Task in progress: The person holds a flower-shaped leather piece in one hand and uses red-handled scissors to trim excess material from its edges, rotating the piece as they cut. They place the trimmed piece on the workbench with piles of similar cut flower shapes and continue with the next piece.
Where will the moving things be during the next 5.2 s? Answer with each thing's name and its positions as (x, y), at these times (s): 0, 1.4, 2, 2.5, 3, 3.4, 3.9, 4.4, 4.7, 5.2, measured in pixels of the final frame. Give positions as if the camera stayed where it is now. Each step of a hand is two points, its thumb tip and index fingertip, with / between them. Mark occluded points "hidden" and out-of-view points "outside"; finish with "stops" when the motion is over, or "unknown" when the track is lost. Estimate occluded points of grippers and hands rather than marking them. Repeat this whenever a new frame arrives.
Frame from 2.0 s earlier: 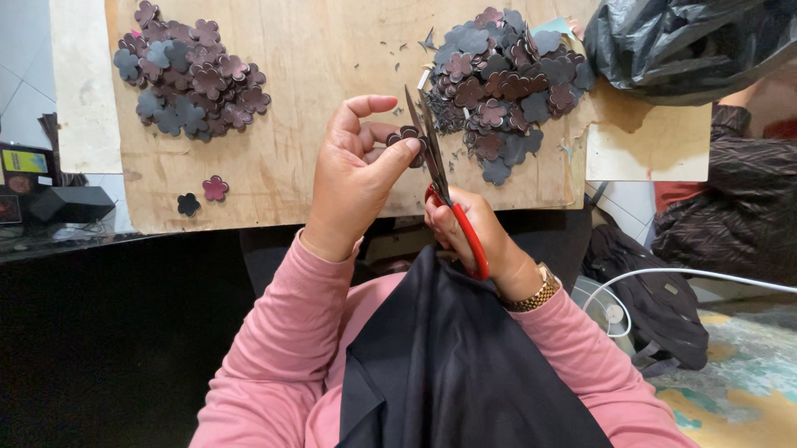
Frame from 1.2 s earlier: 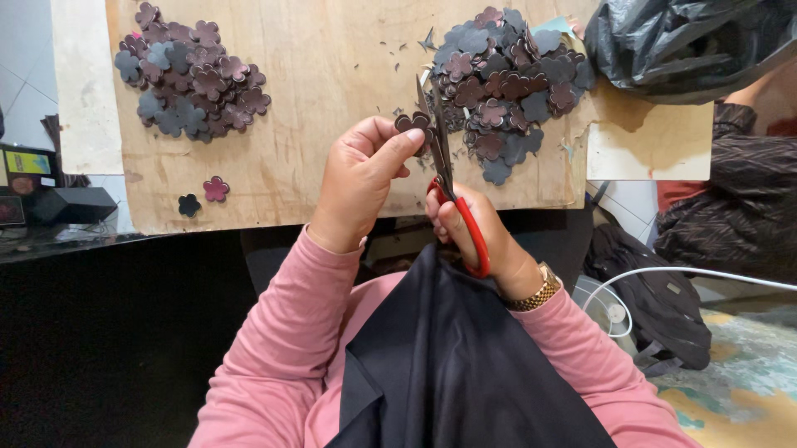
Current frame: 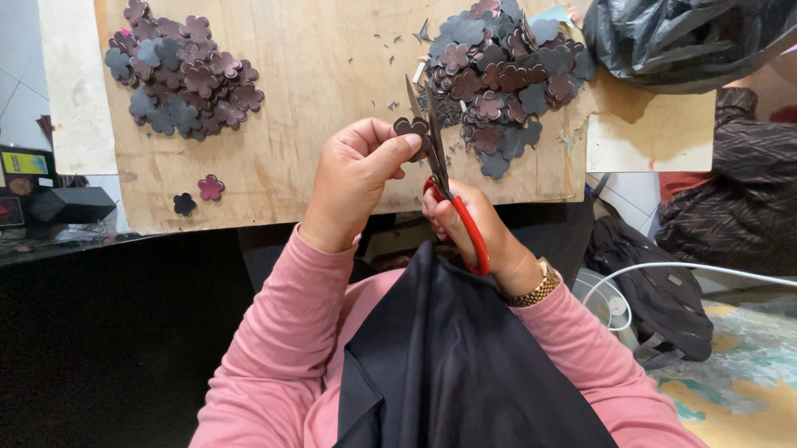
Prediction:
dark brown leather flower: (412, 137) (402, 134) (400, 133) (430, 160) (434, 160) (432, 161) (440, 162) (441, 159) (441, 159) (430, 161)
left hand: (412, 137)/(406, 145) (403, 136)/(401, 136) (397, 134)/(400, 126) (424, 155)/(422, 147) (429, 156)/(425, 151) (425, 150)/(425, 153) (432, 152)/(431, 156) (433, 149)/(435, 148) (432, 150)/(432, 147) (424, 149)/(426, 149)
right hand: (443, 208)/(433, 216) (432, 209)/(434, 224) (451, 217)/(429, 217) (445, 220)/(422, 202) (454, 219)/(422, 203) (460, 221)/(418, 204) (461, 217)/(424, 203) (454, 210)/(433, 208) (459, 208)/(437, 212) (456, 215)/(428, 212)

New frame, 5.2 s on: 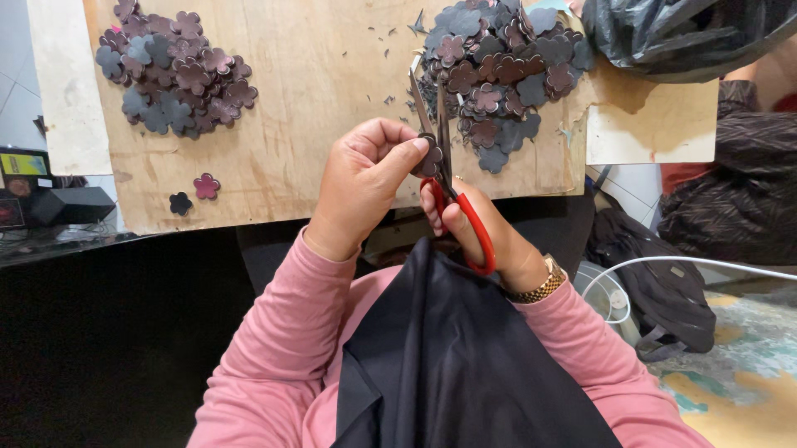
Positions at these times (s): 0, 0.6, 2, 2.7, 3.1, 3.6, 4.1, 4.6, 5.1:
dark brown leather flower: (426, 156) (427, 154) (395, 133) (411, 135) (418, 135) (429, 133) (425, 135) (420, 135) (408, 141)
left hand: (419, 144)/(421, 143) (419, 144)/(421, 146) (401, 139)/(407, 122) (415, 141)/(405, 129) (415, 140)/(415, 132) (424, 140)/(420, 133) (422, 143)/(418, 136) (417, 142)/(411, 136) (409, 148)/(394, 131)
right hand: (452, 210)/(425, 207) (447, 210)/(429, 207) (443, 209)/(421, 209) (436, 220)/(419, 200) (440, 214)/(419, 187) (440, 209)/(424, 188) (448, 210)/(425, 192) (452, 214)/(432, 209) (445, 219)/(434, 218)

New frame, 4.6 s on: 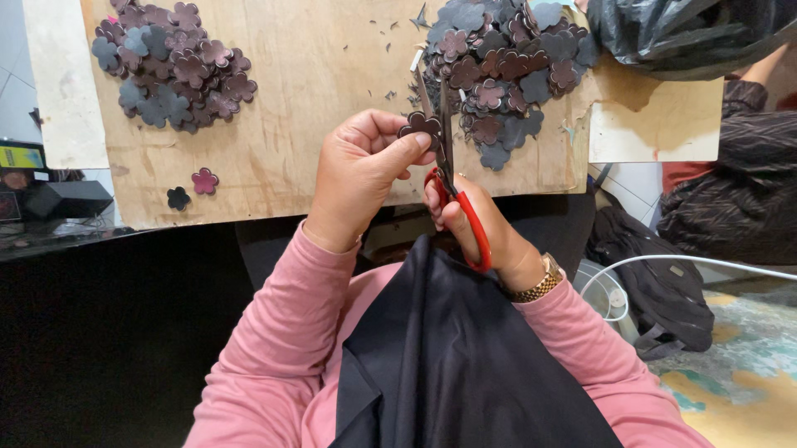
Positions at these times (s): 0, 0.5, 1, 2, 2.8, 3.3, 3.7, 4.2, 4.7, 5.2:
dark brown leather flower: (421, 131) (409, 136) (402, 143) (405, 147) (400, 129) (423, 140) (432, 145) (434, 160) (432, 155) (433, 153)
left hand: (418, 137)/(412, 131) (409, 143)/(395, 126) (402, 151)/(381, 130) (404, 154)/(383, 133) (405, 131)/(404, 113) (418, 141)/(404, 137) (431, 143)/(429, 135) (429, 154)/(425, 155) (423, 148)/(421, 146) (424, 146)/(424, 145)
right hand: (453, 211)/(432, 206) (446, 216)/(434, 215) (444, 225)/(437, 222) (443, 227)/(433, 218) (456, 219)/(421, 203) (450, 211)/(420, 190) (445, 205)/(428, 189) (456, 219)/(420, 195) (452, 213)/(421, 199) (450, 210)/(425, 199)

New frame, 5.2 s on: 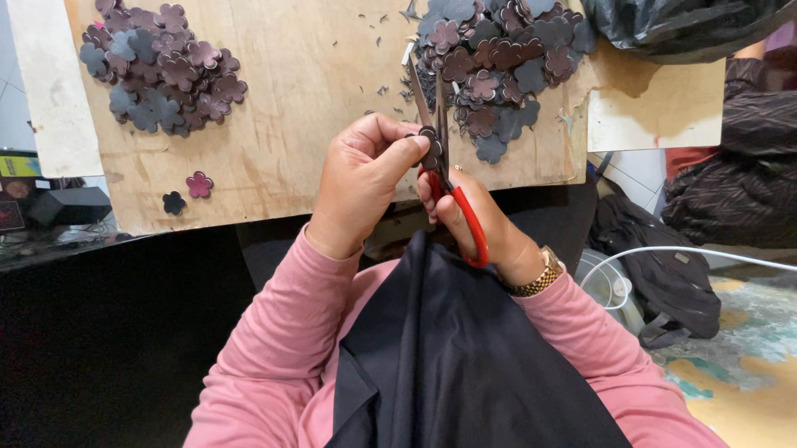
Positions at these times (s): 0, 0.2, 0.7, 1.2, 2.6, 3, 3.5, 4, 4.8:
dark brown leather flower: (427, 147) (427, 147) (423, 150) (413, 158) (411, 159) (405, 163) (415, 147) (426, 150) (423, 149)
red-handled scissors: (443, 171) (443, 170) (442, 174) (438, 176) (437, 176) (435, 178) (469, 144) (498, 110) (444, 173)
left hand: (418, 140)/(418, 139) (418, 139)/(416, 138) (415, 142)/(413, 142) (407, 149)/(403, 149) (405, 148)/(403, 152) (400, 149)/(398, 151) (417, 156)/(425, 121) (418, 143)/(424, 138) (414, 143)/(413, 127)
right hand: (445, 205)/(421, 194) (445, 204)/(423, 197) (446, 207)/(426, 203) (443, 210)/(438, 215) (443, 207)/(438, 215) (437, 207)/(442, 214) (440, 180)/(442, 175) (442, 157)/(449, 141) (426, 219)/(416, 189)

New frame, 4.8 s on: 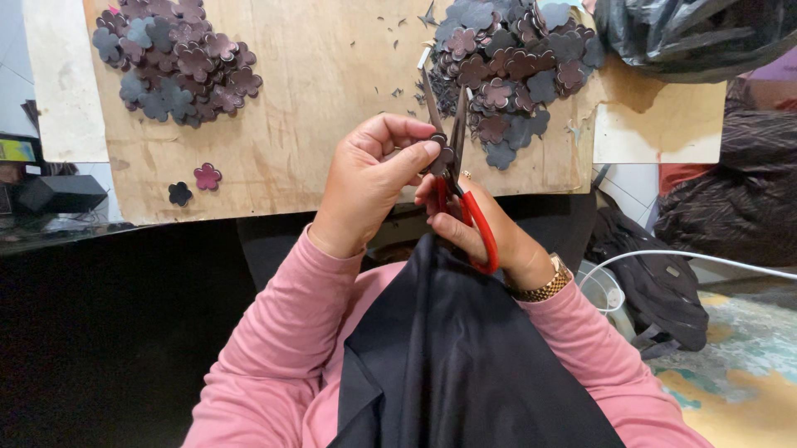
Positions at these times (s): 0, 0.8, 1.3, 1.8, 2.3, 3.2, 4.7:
dark brown leather flower: (437, 153) (440, 156) (438, 157) (432, 160) (418, 155) (412, 146) (413, 142)
left hand: (428, 146)/(428, 131) (433, 147)/(425, 145) (432, 147)/(424, 143) (425, 151)/(424, 141) (423, 148)/(413, 127) (419, 145)/(403, 116) (413, 144)/(398, 108)
right hand: (436, 223)/(425, 192) (451, 213)/(430, 198) (456, 213)/(436, 207) (454, 214)/(439, 212) (448, 215)/(442, 216) (441, 202)/(440, 215) (457, 218)/(429, 209)

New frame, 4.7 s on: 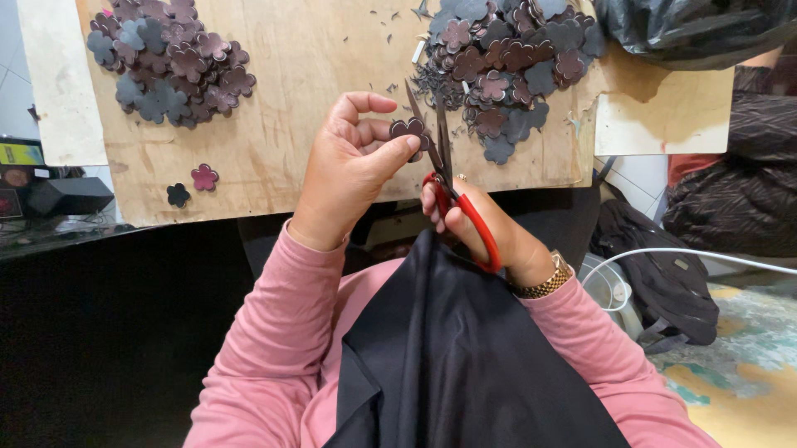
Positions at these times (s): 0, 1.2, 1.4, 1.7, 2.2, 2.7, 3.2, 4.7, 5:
left hand: (408, 140)/(392, 103) (418, 152)/(402, 116) (417, 152)/(401, 114) (413, 150)/(395, 112) (411, 149)/(393, 112) (413, 144)/(400, 125) (418, 149)/(408, 131) stops
right hand: (453, 214)/(427, 206) (452, 215)/(433, 211) (453, 216)/(437, 215) (450, 216)/(441, 219) (450, 215)/(442, 219) (456, 218)/(431, 212) (450, 222)/(428, 210) (460, 216)/(428, 200) (449, 219)/(423, 197)

